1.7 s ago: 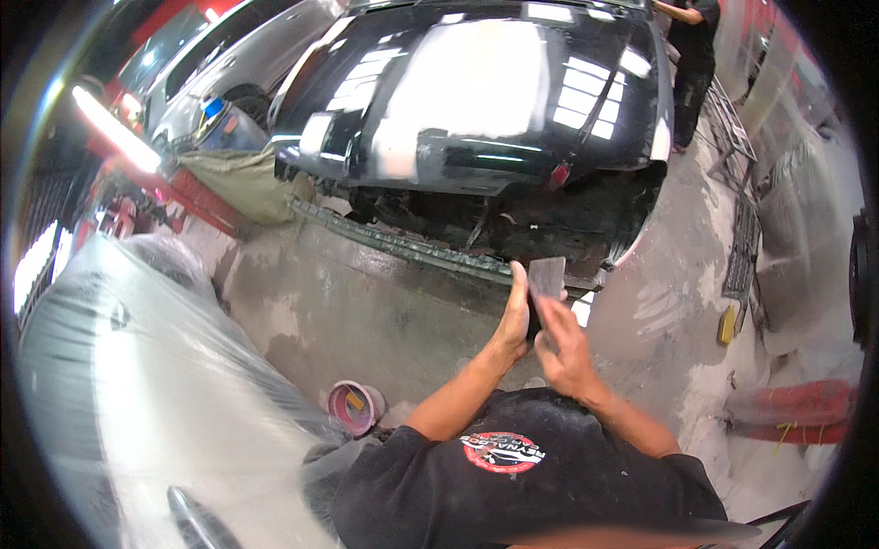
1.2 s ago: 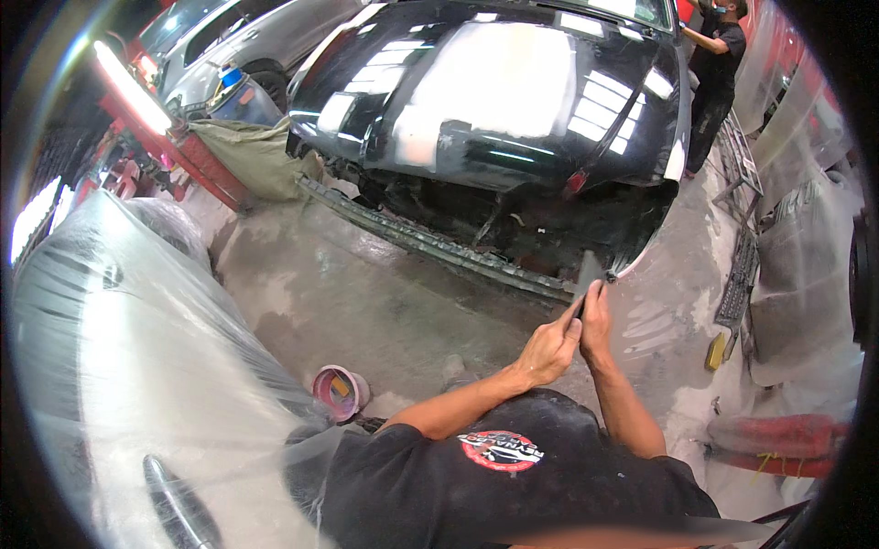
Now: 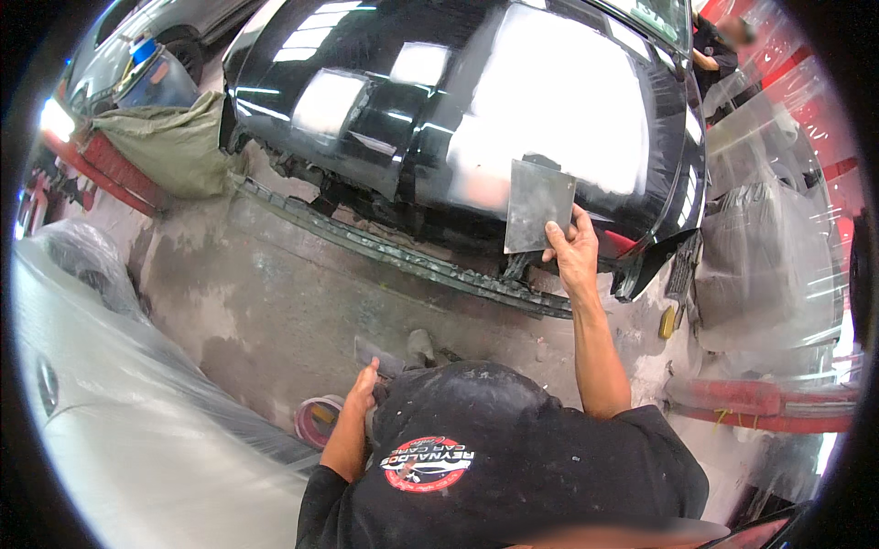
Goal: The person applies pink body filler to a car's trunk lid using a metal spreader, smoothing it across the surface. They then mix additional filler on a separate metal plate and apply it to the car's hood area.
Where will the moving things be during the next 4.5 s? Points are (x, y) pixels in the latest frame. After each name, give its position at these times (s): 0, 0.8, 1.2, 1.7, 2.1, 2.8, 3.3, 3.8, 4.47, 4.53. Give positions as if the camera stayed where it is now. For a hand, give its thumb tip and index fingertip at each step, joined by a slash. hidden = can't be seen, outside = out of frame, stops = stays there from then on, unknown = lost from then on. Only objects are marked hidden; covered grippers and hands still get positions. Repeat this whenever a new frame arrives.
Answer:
larger dark metal spreader plate: (378, 360) (385, 304) (453, 274) (547, 261) (670, 211) (678, 160) (673, 168) (673, 165) (496, 47) (477, 61)
smaller light metal spreader plate: (538, 209) (502, 259) (494, 291) (573, 288) (650, 244) (659, 178) (656, 187) (658, 185) (647, 59) (636, 60)
left hand: (374, 355)/(394, 370) (384, 312)/(374, 334) (458, 281)/(449, 270) (470, 183)/(451, 148) (554, 261)/(559, 254) (489, 64)/(473, 49) outside (510, 10)/outside (490, 29)/(481, 22) (465, 44)/(457, 37)
right hand: (551, 222)/(558, 204) (523, 267)/(527, 253) (487, 296)/(501, 263) (569, 277)/(574, 267) (681, 230)/(684, 225) (685, 179)/(686, 179) (680, 189)/(682, 186) (681, 184)/(683, 183) (650, 64)/(650, 63) (642, 59)/(641, 57)

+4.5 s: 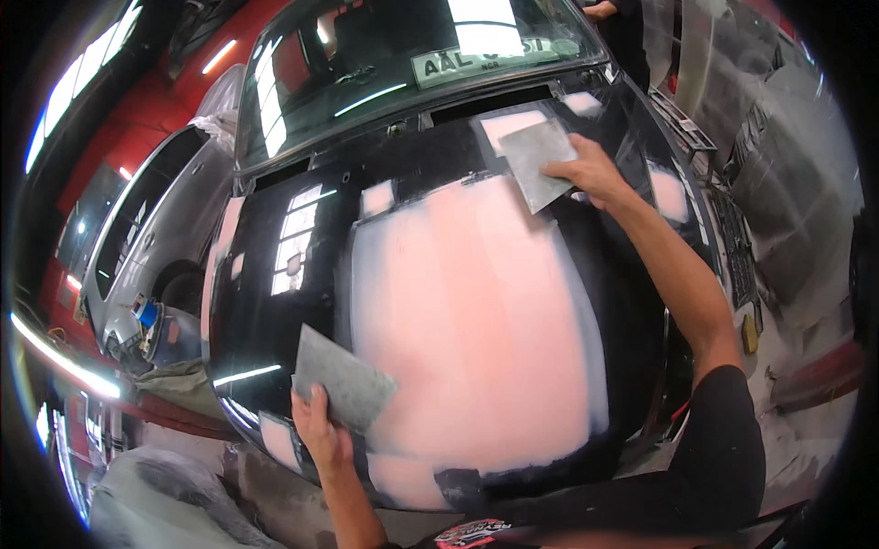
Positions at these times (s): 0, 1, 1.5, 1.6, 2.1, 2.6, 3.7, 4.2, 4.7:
larger dark metal spreader plate: (342, 380) (351, 403) (360, 398) (360, 400) (351, 406) (338, 399) (683, 185) (780, 225) (745, 201)
smaller light metal spreader plate: (538, 165) (511, 147) (425, 167) (393, 182) (374, 190) (592, 197) (648, 244) (729, 247) (701, 238)
left hand: (315, 382)/(310, 365) (323, 413)/(315, 400) (337, 414)/(333, 406) (336, 415)/(332, 407) (327, 417)/(317, 402) (316, 410)/(311, 396) (347, 187)/(318, 199) (463, 105)/(452, 104) (631, 342)/(621, 307)
right hand: (542, 162)/(544, 146) (515, 142)/(518, 135) (428, 164)/(428, 151) (397, 178)/(394, 166) (388, 182)/(385, 169) (604, 196)/(599, 168) (689, 223)/(680, 216) (764, 253)/(760, 248) (733, 235)/(728, 236)

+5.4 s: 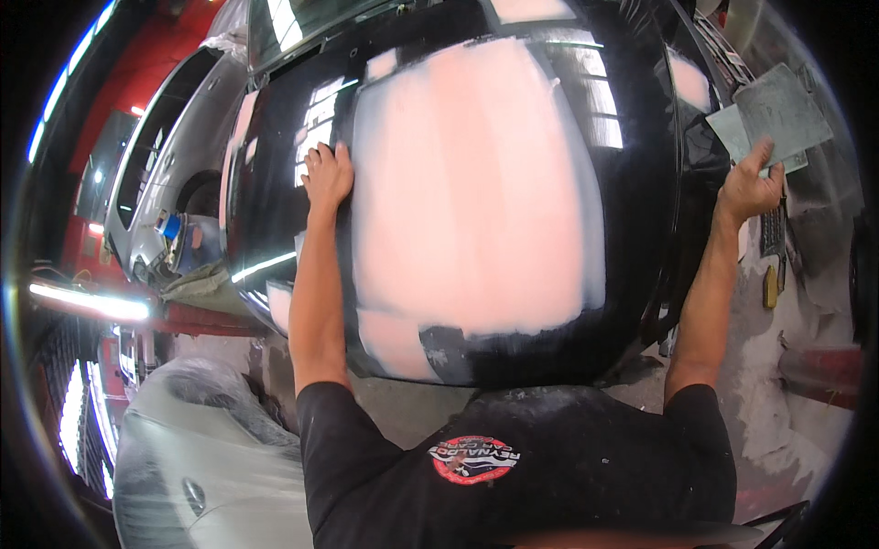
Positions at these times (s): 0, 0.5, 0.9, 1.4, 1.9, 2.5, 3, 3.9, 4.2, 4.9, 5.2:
larger dark metal spreader plate: (782, 113) (771, 104) (750, 94) (749, 93) (738, 135) (721, 161) (722, 176) (717, 171) stops
smaller light metal spreader plate: (733, 133) (726, 130) (707, 128) (712, 128) (675, 170) (657, 181) (671, 187) stops
left hand: (344, 143)/(317, 142) (594, 398)/(612, 362) (357, 118)/(329, 131) (608, 290)/(612, 226) (525, 188)/(527, 127) (523, 206)/(541, 141) (488, 204)/(508, 143) (582, 102)/(579, 51) (467, 145)/(477, 90) (603, 136)/(607, 77) (486, 188)/(503, 123)
right hand: (763, 134)/(760, 144) (754, 124)/(754, 140) (737, 123)/(739, 132) (739, 122)/(743, 129) (720, 173)/(717, 171) (701, 189)/(698, 192) (713, 196)/(705, 194) stops

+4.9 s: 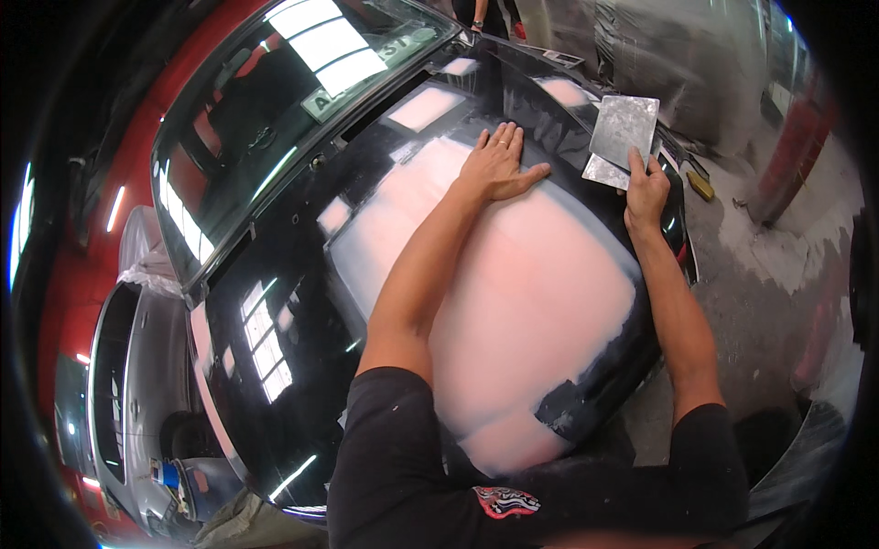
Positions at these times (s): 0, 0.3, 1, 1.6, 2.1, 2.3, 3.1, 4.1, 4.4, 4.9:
larger dark metal spreader plate: (624, 132) (623, 131) (659, 233) (518, 547) outside outside hidden (217, 500) (202, 475) (194, 419)
smaller light metal spreader plate: (604, 172) (605, 170) (662, 316) (565, 543) outside outside outside (201, 487) (222, 440) (186, 408)
left hand: (542, 171)/(513, 130) (494, 267)/(470, 210) (561, 511)/(561, 474) outside outside outside outside (213, 503)/(216, 498) (198, 479)/(201, 476) (190, 422)/(194, 419)
right hand: (633, 146)/(624, 149) (633, 148)/(624, 151) (683, 269)/(663, 254) (550, 544)/(548, 534) outside outside outside (210, 494)/(203, 490) (224, 437)/(223, 444) (188, 403)/(189, 405)

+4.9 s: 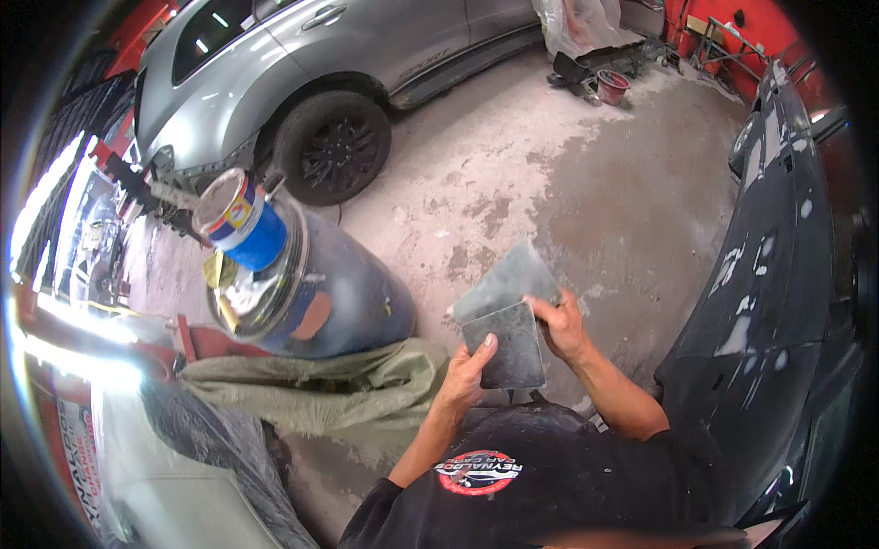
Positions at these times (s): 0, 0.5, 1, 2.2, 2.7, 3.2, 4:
larger dark metal spreader plate: (504, 347) (561, 256) (660, 235) (742, 392) (794, 438) (805, 428) (797, 397)
smaller light metal spreader plate: (511, 284) (611, 273) (685, 264) (610, 486) hidden hidden hidden
left hand: (485, 338)/(495, 328) (557, 248)/(554, 248) (671, 227)/(671, 230) (760, 376)/(755, 393) (805, 409)/(808, 407) (818, 389)/(803, 430) (811, 377)/(806, 385)
right hand: (533, 297)/(525, 293) (587, 221)/(595, 221) (691, 282)/(689, 293) (599, 512)/(604, 510) unknown

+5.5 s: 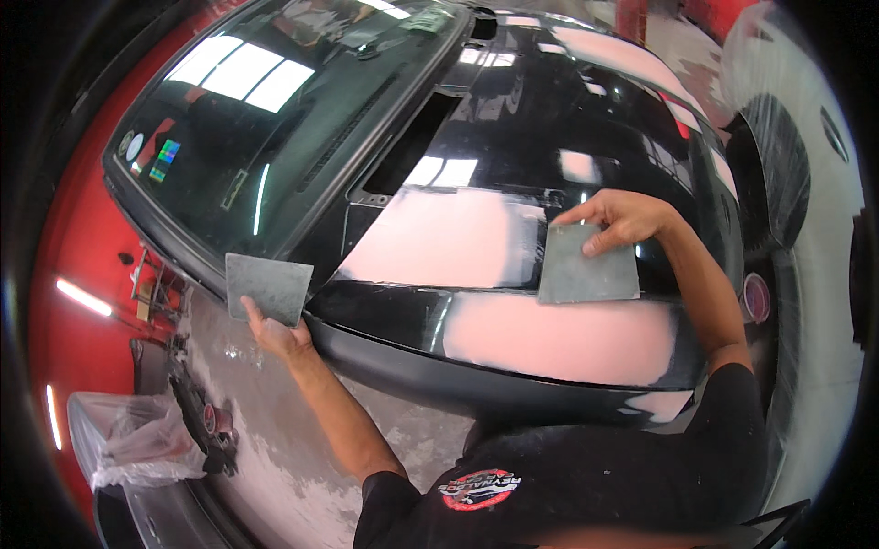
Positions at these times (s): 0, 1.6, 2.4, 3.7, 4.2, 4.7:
larger dark metal spreader plate: (268, 290) (612, 251) (682, 232) (709, 327) (633, 442) (601, 481)
smaller light metal spreader plate: (588, 262) (620, 325) (663, 300) (662, 377) (562, 457) (531, 477)
left hand: (242, 298)/(248, 280) (574, 278)/(554, 241) (457, 260)/(435, 210) (574, 249)/(592, 208) (418, 289)/(459, 248) (436, 254)/(481, 219)
right hand: (577, 214)/(556, 184) (623, 277)/(618, 277) (694, 257)/(680, 254) (710, 352)/(698, 345) (622, 465)/(623, 449) (581, 500)/(586, 484)

